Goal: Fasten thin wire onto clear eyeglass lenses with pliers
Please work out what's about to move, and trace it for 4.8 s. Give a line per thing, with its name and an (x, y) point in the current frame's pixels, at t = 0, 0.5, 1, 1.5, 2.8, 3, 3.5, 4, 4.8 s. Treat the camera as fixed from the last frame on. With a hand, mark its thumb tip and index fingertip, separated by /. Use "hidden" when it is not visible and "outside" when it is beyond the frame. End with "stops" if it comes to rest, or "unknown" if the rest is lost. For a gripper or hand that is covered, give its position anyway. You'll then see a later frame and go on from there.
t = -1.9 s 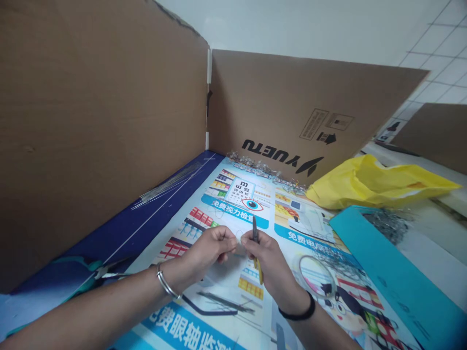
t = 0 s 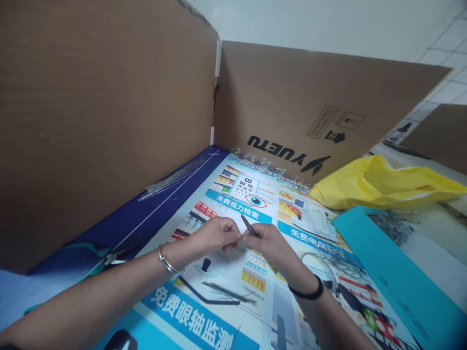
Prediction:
yellow-handled pliers: (252, 230) (296, 269) (296, 274) (293, 273) (284, 284) stops
clear eyeglass lens with thin wire: (239, 238) (271, 264) (275, 269) (274, 264) (273, 253) (273, 253) (274, 254) stops
left hand: (245, 236)/(237, 241) (269, 256)/(265, 263) (285, 261)/(275, 264) (284, 255)/(273, 259) (277, 247)/(276, 252) (277, 248)/(276, 252) (278, 250)/(275, 254) (275, 254)/(271, 256) (275, 256)/(271, 257)
right hand: (244, 238)/(245, 245) (282, 271)/(279, 276) (283, 275)/(284, 283) (279, 270)/(277, 276) (281, 281)/(269, 313) (280, 282)/(269, 311) (280, 281)/(271, 313) (275, 282)/(273, 326) (277, 284)/(274, 328)

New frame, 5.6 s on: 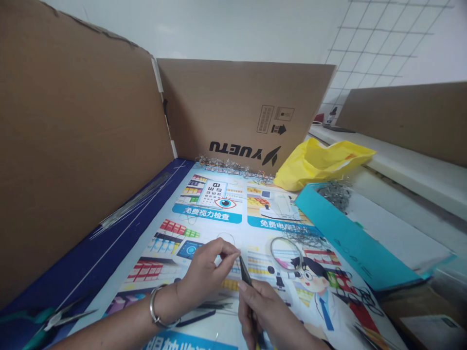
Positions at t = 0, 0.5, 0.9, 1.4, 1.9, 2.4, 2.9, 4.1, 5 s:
right hand: (237, 278)/(242, 324) (237, 279)/(242, 324) (237, 279)/(241, 321) (237, 278)/(242, 322) (238, 280)/(243, 324) (235, 283)/(246, 320) (231, 287)/(240, 309) (237, 283)/(248, 317) (237, 286)/(241, 325)

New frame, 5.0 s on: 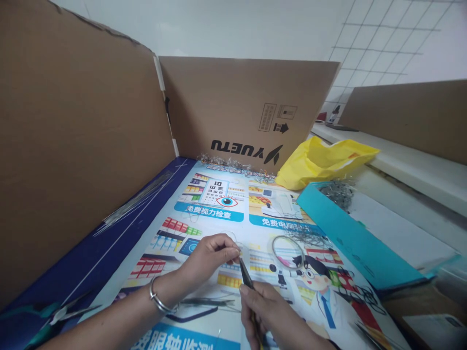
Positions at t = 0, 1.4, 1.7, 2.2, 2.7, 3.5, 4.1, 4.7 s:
yellow-handled pliers: (247, 279) (247, 281) (246, 284) (243, 287) (240, 290) (270, 262) (265, 270) (264, 264)
clear eyeglass lens with thin wire: (236, 253) (236, 254) (236, 258) (234, 262) (233, 262) (238, 261) (245, 277) (242, 275)
left hand: (239, 250)/(238, 256) (237, 251)/(236, 260) (238, 259)/(238, 263) (237, 260)/(233, 264) (234, 262)/(231, 264) (234, 265)/(239, 261) (239, 281)/(243, 288) (241, 280)/(239, 288)
right hand: (240, 283)/(243, 321) (239, 283)/(248, 325) (237, 284)/(247, 325) (232, 291)/(243, 319) (230, 294)/(243, 322) (254, 268)/(259, 278) (248, 275)/(253, 283) (247, 271)/(252, 277)

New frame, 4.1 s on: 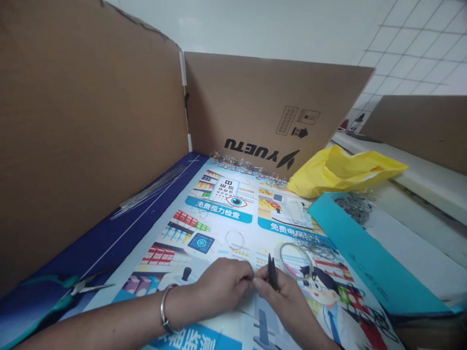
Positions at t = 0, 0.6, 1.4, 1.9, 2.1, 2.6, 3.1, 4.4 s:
yellow-handled pliers: (273, 275) (272, 269) (283, 254) (264, 227) (266, 229) (267, 230) (266, 228) (276, 225)
clear eyeglass lens with thin wire: (252, 279) (250, 281) (213, 248) (231, 245) (232, 243) (237, 243) (240, 238) (244, 232)
left hand: (245, 282)/(249, 289) (247, 282)/(245, 289) (220, 231)/(221, 233) (229, 232)/(228, 233) (228, 233)/(227, 234) (229, 232)/(229, 233) (229, 225)/(232, 227) (235, 219)/(240, 220)
right hand: (256, 277)/(259, 286) (255, 274)/(259, 280) (265, 251)/(269, 256) (252, 226)/(256, 228) (254, 226)/(258, 229) (255, 227)/(257, 230) (254, 228)/(257, 229) (261, 221)/(265, 226)

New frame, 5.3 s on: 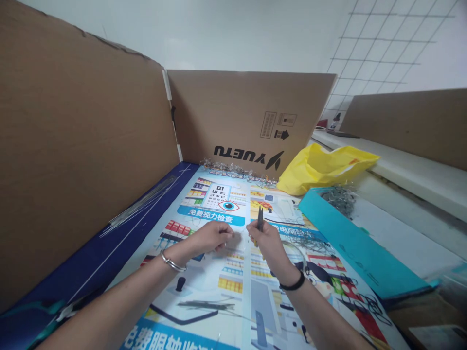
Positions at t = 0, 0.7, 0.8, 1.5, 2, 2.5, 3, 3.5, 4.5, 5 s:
yellow-handled pliers: hidden (264, 226) (263, 226) (263, 226) (262, 228) (264, 227) (263, 227) (263, 227) (274, 221) (268, 223)
clear eyeglass lens with thin wire: (233, 240) (194, 217) (181, 224) (182, 233) (180, 228) (180, 228) (180, 228) hidden hidden hidden
clear eyeglass lens with thin wire: hidden hidden hidden hidden hidden hidden hidden (202, 200) (241, 237) (241, 238)
left hand: (234, 236)/(232, 241) (199, 215)/(201, 214) (185, 221)/(187, 220) (179, 231)/(184, 234) (187, 231)/(190, 237) (182, 208)/(183, 210) (197, 207)/(197, 207) (201, 204)/(201, 205) (242, 222)/(234, 225) (244, 225)/(234, 228)

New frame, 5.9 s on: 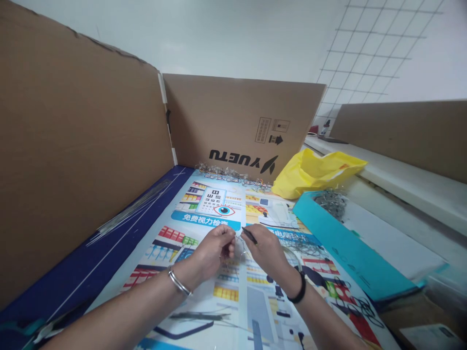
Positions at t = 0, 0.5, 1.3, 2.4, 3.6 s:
yellow-handled pliers: (250, 236) (257, 235) (263, 228) (275, 224) (261, 223)
clear eyeglass lens with thin wire: (236, 246) (233, 247) (238, 252) (231, 244) (225, 242)
left hand: (239, 234)/(232, 238) (235, 231)/(229, 236) (243, 237)/(241, 245) (236, 228)/(232, 233) (229, 223)/(226, 230)
right hand: (244, 235)/(242, 236) (245, 233)/(247, 237) (251, 229)/(252, 233) (285, 211)/(268, 220) (253, 227)/(254, 225)

